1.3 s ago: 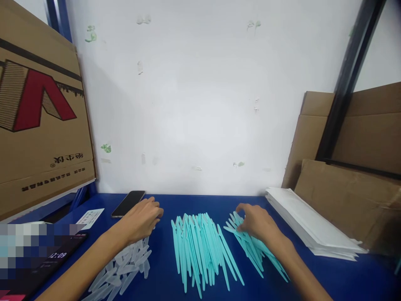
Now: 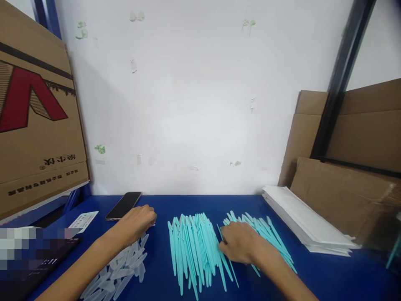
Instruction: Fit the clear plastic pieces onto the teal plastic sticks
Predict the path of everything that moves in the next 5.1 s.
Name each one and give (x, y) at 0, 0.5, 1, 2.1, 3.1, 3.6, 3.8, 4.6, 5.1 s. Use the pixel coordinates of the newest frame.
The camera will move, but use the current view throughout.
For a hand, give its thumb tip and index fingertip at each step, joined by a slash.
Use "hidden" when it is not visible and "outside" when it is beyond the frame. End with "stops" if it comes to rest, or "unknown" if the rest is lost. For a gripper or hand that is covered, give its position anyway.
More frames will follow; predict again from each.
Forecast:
teal plastic stick: (227, 254) (215, 217) (204, 213) (205, 223) (201, 230) (241, 218) hidden hidden hidden
clear plastic cap: (152, 222) (164, 220) (178, 217) (187, 221) (192, 224) (230, 212) hidden hidden hidden
clear plastic cap: hidden hidden hidden hidden hidden hidden hidden (158, 219) (167, 220)
right hand: (227, 240)/(232, 251) (216, 215)/(219, 220) (210, 212)/(210, 222) (203, 222)/(196, 223) (205, 228)/(204, 230) (239, 214)/(241, 214) (244, 221)/(248, 225) (220, 238)/(227, 247) (221, 239)/(230, 247)

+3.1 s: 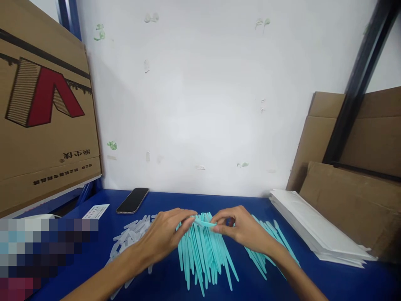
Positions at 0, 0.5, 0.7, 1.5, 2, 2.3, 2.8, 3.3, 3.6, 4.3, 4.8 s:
teal plastic stick: (216, 227) (250, 219) hidden hidden hidden hidden hidden hidden hidden hidden hidden
clear plastic cap: (200, 222) (237, 212) hidden hidden hidden hidden hidden hidden hidden hidden hidden
teal plastic stick: hidden hidden hidden (229, 255) (230, 254) (232, 256) (238, 252) (233, 244) (222, 211) (210, 220) (213, 228)
clear plastic cap: hidden hidden hidden (166, 215) (174, 216) (179, 215) (187, 213) (187, 213) (184, 208) (188, 211) (193, 219)
left hand: (191, 218)/(197, 214) (162, 214)/(161, 220) (158, 218)/(160, 219) (162, 216)/(163, 220) (170, 217)/(172, 220) (177, 219)/(183, 215) (183, 220)/(191, 210) (186, 218)/(192, 209) (187, 208)/(186, 205) (192, 210)/(184, 212) (196, 218)/(196, 217)
right hand: (214, 226)/(211, 227) (246, 215)/(248, 215) (251, 222)/(255, 226) (227, 238)/(233, 247) (227, 239)/(237, 247) (231, 241)/(241, 247) (229, 231)/(232, 232) (226, 227)/(230, 232) (220, 208)/(218, 209) (210, 220)/(206, 219) (207, 225)/(204, 228)

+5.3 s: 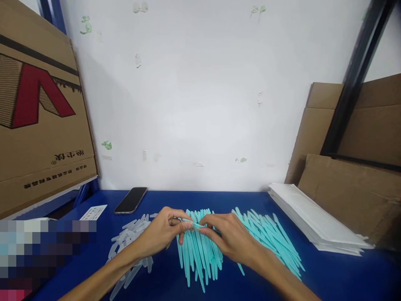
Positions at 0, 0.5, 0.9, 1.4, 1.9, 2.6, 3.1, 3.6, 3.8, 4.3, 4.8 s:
teal plastic stick: (211, 231) (240, 209) (252, 226) hidden hidden hidden hidden hidden hidden hidden hidden
clear plastic cap: (194, 224) (227, 195) (238, 211) hidden hidden hidden hidden hidden hidden hidden hidden
teal plastic stick: (233, 249) (233, 249) (233, 249) (233, 249) (233, 245) (213, 206) (200, 218) (200, 222) (203, 225) (198, 223) (216, 206)
clear plastic cap: hidden (155, 215) (157, 214) (165, 204) (176, 207) (182, 213) (180, 209) (184, 210) (188, 217) (187, 215) (203, 200)
left hand: (195, 223)/(198, 227) (160, 206)/(158, 208) (158, 212)/(155, 216) (164, 204)/(163, 207) (178, 203)/(175, 204) (184, 204)/(179, 208) (183, 203)/(177, 205) (185, 206)/(180, 207) (187, 214)/(184, 216) (186, 212)/(184, 216) (153, 201)/(151, 206)
right hand: (201, 227)/(200, 231) (232, 199)/(236, 204) (244, 220)/(248, 220) (229, 232)/(238, 244) (233, 239)/(234, 248) (217, 213)/(210, 204) (206, 215)/(207, 224) (203, 220)/(204, 231) (203, 221)/(205, 235) (202, 222)/(205, 233) (220, 204)/(216, 206)

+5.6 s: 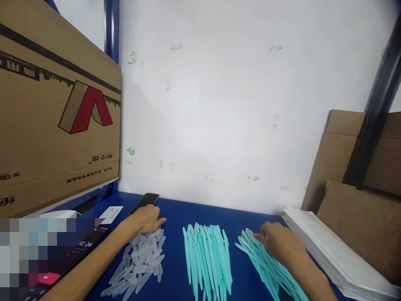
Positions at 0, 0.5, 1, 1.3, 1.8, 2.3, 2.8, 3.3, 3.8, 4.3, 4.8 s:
teal plastic stick: hidden (227, 257) (230, 261) (231, 260) (232, 235) (226, 225) (221, 227) (220, 224) (220, 225) (222, 231) (223, 231)
clear plastic cap: hidden hidden hidden hidden (163, 222) (171, 219) (190, 216) (193, 219) (194, 220) (204, 228) (208, 229)
left hand: (165, 219)/(153, 227) (164, 223)/(158, 227) (157, 228)/(159, 228) (161, 227)/(163, 229) (165, 222)/(165, 227) (172, 220)/(171, 222) (193, 209)/(190, 211) (197, 215)/(193, 217) (198, 217)/(195, 219) (203, 225)/(207, 227) (204, 226)/(209, 229)
right hand: (257, 231)/(266, 243) (232, 242)/(239, 260) (232, 246)/(241, 263) (232, 247)/(242, 263) (230, 229)/(235, 243) (227, 223)/(225, 230) (224, 225)/(221, 229) (226, 222)/(222, 227) (223, 224)/(217, 224) (220, 227)/(214, 225) (221, 229)/(215, 230)

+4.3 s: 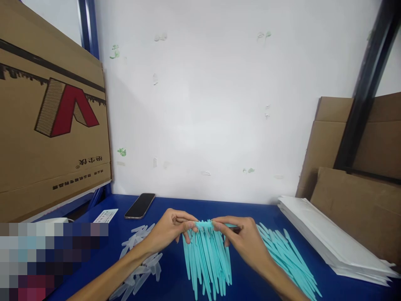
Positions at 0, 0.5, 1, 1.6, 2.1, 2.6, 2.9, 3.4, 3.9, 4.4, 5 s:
teal plastic stick: (218, 225) (219, 226) (245, 213) hidden hidden hidden hidden hidden hidden hidden hidden
clear plastic cap: (200, 224) (203, 225) (231, 208) hidden hidden hidden hidden hidden hidden hidden hidden
teal plastic stick: hidden hidden (228, 254) (228, 254) (228, 254) (231, 257) (236, 253) (218, 223) (213, 229) stops
clear plastic cap: hidden hidden hidden hidden (168, 229) (175, 215) (179, 215) (184, 215) (191, 219) (192, 222) (197, 226)
left hand: (198, 221)/(203, 222) (199, 222)/(205, 225) (173, 208)/(169, 214) (168, 232)/(162, 232) (169, 228)/(165, 234) (176, 217)/(174, 221) (181, 215)/(179, 219) (185, 216)/(188, 214) (190, 220)/(192, 218) (189, 222)/(193, 219) (186, 222)/(193, 220)
right hand: (215, 222)/(210, 220) (216, 224)/(211, 225) (244, 211)/(244, 215) (259, 222)/(266, 230) (229, 227)/(235, 239) (229, 241)/(234, 248) (235, 238)/(237, 246) (219, 224)/(216, 224) (217, 225)/(213, 230) (216, 226)/(212, 229) (213, 229)/(212, 235)

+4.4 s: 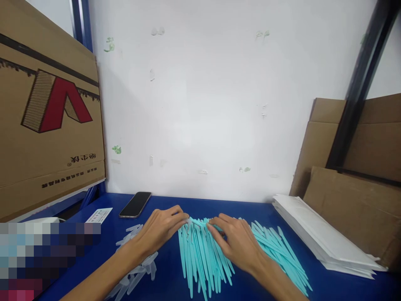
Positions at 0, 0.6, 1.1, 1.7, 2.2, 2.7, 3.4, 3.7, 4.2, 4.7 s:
teal plastic stick: (210, 227) (210, 229) (208, 235) (210, 237) (211, 238) (213, 230) (253, 230) hidden hidden hidden
clear plastic cap: (189, 221) (194, 224) (195, 232) (197, 235) (199, 237) (198, 227) (241, 222) hidden hidden hidden
teal plastic stick: hidden hidden hidden hidden hidden hidden hidden hidden (224, 251) (222, 241)
clear plastic cap: hidden hidden hidden hidden hidden hidden hidden (154, 230) (165, 221) (179, 216)
left hand: (185, 220)/(190, 217) (182, 221)/(189, 219) (194, 235)/(194, 235) (197, 236)/(196, 245) (195, 238)/(197, 239) (190, 227)/(194, 213) (156, 235)/(156, 225) (156, 233)/(153, 229) (166, 222)/(165, 226) (180, 217)/(184, 215)
right hand: (212, 225)/(208, 227) (210, 227)/(208, 233) (208, 234)/(206, 242) (207, 236)/(207, 245) (206, 237)/(214, 252) (212, 226)/(216, 242) (252, 229)/(254, 228) (238, 216)/(243, 223) (223, 236)/(225, 246) (226, 240)/(232, 247)

